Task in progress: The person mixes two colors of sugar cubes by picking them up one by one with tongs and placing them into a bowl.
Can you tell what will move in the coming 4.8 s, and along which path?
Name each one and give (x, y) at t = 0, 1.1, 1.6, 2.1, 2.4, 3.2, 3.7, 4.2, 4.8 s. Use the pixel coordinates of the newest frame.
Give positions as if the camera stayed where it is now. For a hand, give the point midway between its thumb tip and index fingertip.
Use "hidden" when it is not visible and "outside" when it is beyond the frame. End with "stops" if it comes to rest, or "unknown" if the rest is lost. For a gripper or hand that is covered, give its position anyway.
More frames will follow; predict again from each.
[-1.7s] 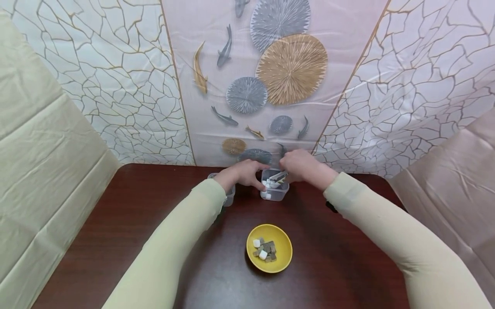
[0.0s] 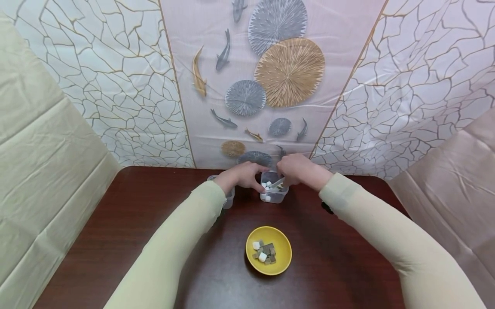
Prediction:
white-tipped metal tongs: (278, 184) (286, 190) (284, 229) (282, 232) (286, 202) (284, 176) (279, 182) (278, 184) (281, 181)
white sugar cube: hidden (270, 194) (266, 236) (259, 249) stops
right hand: (290, 182) (302, 188) (298, 224) (295, 228) (302, 200) (296, 176) (293, 180) (288, 181) (296, 179)

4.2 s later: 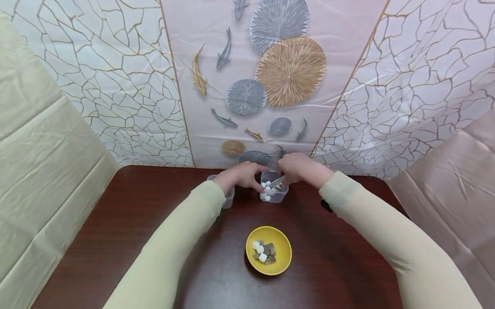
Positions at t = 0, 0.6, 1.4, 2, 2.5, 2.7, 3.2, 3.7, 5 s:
white-tipped metal tongs: (278, 184) (281, 181) (291, 206) (286, 237) (285, 216) (285, 210) (288, 187) (286, 174) (276, 179)
white sugar cube: hidden (269, 185) (271, 210) (268, 245) stops
right hand: (288, 181) (296, 179) (306, 204) (300, 232) (298, 214) (299, 208) (303, 184) (297, 172) (288, 177)

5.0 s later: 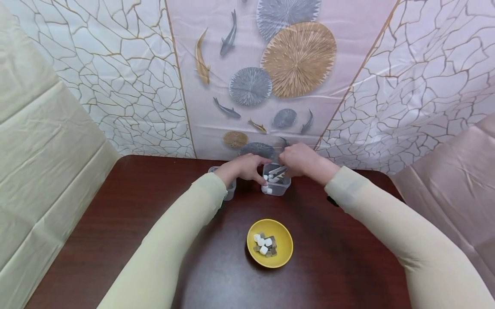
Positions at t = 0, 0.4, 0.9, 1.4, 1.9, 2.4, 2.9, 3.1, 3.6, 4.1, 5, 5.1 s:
white-tipped metal tongs: (278, 173) (279, 174) (279, 175) (279, 176) (281, 178) (281, 177) (292, 173) (293, 181) (292, 218) (291, 228) (289, 170) (287, 171)
white sugar cube: hidden hidden hidden hidden hidden (271, 181) (275, 176) (276, 183) (272, 222) (273, 236) (267, 235) (267, 235)
right hand: (291, 171) (291, 172) (291, 172) (291, 174) (292, 176) (293, 175) (305, 173) (308, 180) (307, 215) (305, 225) (304, 172) (302, 172)

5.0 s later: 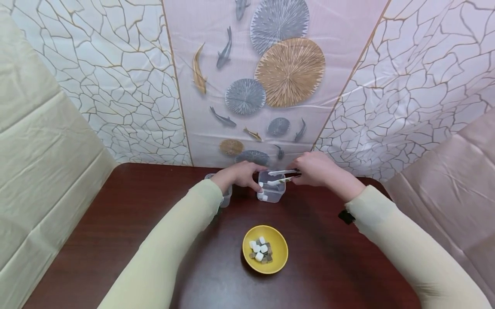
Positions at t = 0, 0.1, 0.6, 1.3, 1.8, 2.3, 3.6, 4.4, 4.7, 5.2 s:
white-tipped metal tongs: (283, 176) (282, 177) (273, 179) (272, 180) (271, 181) (270, 183) (276, 180) (289, 202) (287, 229) (280, 238)
white sugar cube: hidden hidden hidden hidden hidden hidden (267, 184) (269, 205) (266, 235) (259, 246)
right hand: (298, 177) (296, 178) (285, 178) (282, 178) (283, 178) (282, 181) (289, 179) (305, 200) (302, 226) (295, 234)

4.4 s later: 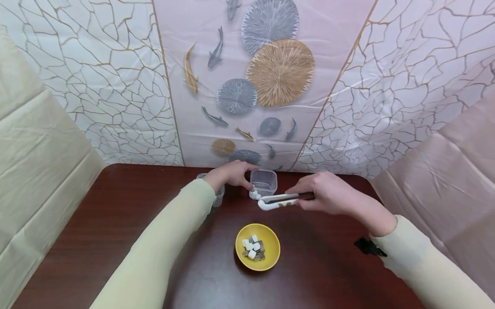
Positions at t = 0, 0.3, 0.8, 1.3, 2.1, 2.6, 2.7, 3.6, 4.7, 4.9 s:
white-tipped metal tongs: (281, 200) (279, 227) (272, 236) (281, 196) (273, 180) (265, 184) (265, 184) (278, 176) (275, 233) (273, 235)
white sugar cube: (261, 203) (259, 233) (252, 244) (258, 263) stops
white sugar cube: hidden hidden hidden hidden hidden hidden hidden (262, 180) (256, 242) (250, 262)
right hand: (296, 198) (293, 224) (286, 232) (296, 195) (288, 179) (278, 181) (277, 180) (289, 174) (290, 226) (288, 227)

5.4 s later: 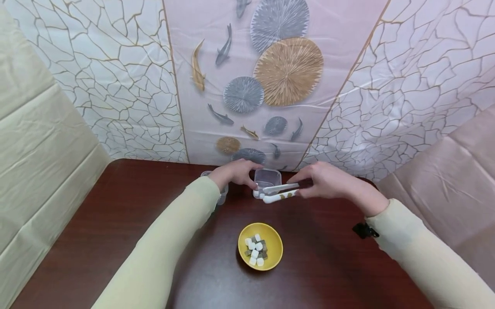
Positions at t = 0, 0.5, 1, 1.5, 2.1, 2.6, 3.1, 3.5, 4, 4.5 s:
white-tipped metal tongs: (282, 191) (284, 177) (278, 178) (271, 184) (270, 179) (273, 179) (271, 182) (274, 180) (285, 179) (284, 207)
white sugar cube: (262, 196) (262, 196) (262, 196) hidden hidden hidden hidden (263, 185) (268, 182) (264, 212)
right hand: (298, 189) (297, 175) (291, 174) (283, 179) (283, 175) (285, 174) (282, 179) (286, 177) (299, 178) (300, 205)

